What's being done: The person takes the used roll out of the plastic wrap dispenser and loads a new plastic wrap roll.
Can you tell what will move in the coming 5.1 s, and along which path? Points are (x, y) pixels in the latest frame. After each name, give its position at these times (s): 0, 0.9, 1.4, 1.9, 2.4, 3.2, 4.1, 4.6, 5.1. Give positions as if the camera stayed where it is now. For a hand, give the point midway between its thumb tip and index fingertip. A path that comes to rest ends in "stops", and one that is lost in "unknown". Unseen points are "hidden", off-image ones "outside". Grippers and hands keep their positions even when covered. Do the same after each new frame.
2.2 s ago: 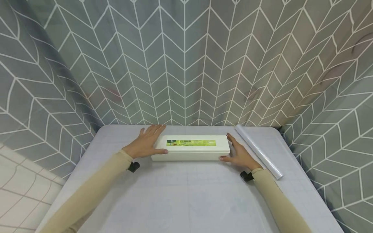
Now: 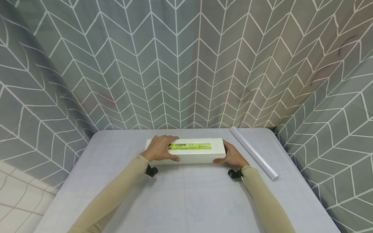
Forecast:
white dispenser lid with green label: (185, 146) (185, 145) (186, 147) (176, 138) (149, 133) (108, 141) (100, 157) (100, 159) (101, 160)
left hand: (178, 150) (178, 149) (177, 149) (167, 142) (140, 137) (101, 148) (92, 163) (93, 166) (94, 168)

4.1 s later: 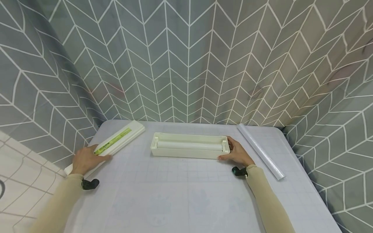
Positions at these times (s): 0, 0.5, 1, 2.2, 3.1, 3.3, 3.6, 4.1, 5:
left hand: (100, 152) (102, 155) (102, 156) (151, 145) (159, 144) stops
right hand: (218, 149) (219, 148) (219, 149) (218, 149) (220, 133) (212, 129) (199, 137) (192, 145) (190, 149)

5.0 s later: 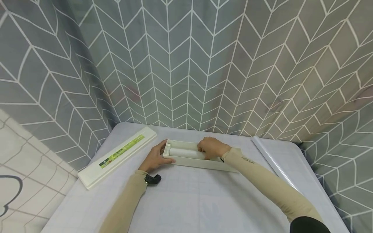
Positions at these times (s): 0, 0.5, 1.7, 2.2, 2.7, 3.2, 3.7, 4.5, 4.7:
white used roll: (200, 155) (200, 155) (205, 131) (203, 130) (203, 132) (201, 135) stops
right hand: (203, 158) (202, 157) (208, 135) (204, 133) (203, 134) (201, 136) stops

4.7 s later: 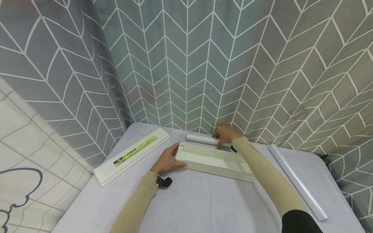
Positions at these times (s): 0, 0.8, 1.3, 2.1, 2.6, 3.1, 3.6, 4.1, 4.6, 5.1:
right hand: (214, 144) (222, 146) (227, 148) (226, 144) (224, 142) (224, 144) (226, 145) (238, 143) (272, 150) (291, 166)

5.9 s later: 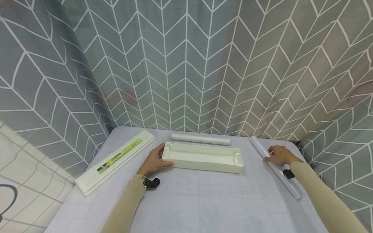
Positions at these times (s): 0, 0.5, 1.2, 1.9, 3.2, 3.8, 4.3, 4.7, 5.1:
shiny new plastic wrap roll: (274, 166) (276, 165) (268, 149) (240, 143) (201, 150) (198, 153) (198, 153) stops
right hand: (269, 157) (268, 156) (259, 148) (230, 144) (196, 153) (192, 156) (193, 158) stops

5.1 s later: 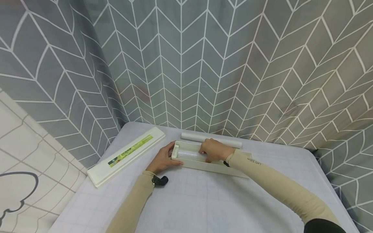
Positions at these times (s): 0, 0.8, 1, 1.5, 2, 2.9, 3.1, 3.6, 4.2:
left hand: (180, 153) (180, 153) (180, 153) (180, 153) (180, 154) (179, 152) (175, 150) (146, 138) (134, 150)
right hand: (203, 160) (204, 161) (205, 160) (205, 160) (206, 159) (246, 162) (246, 164) stops

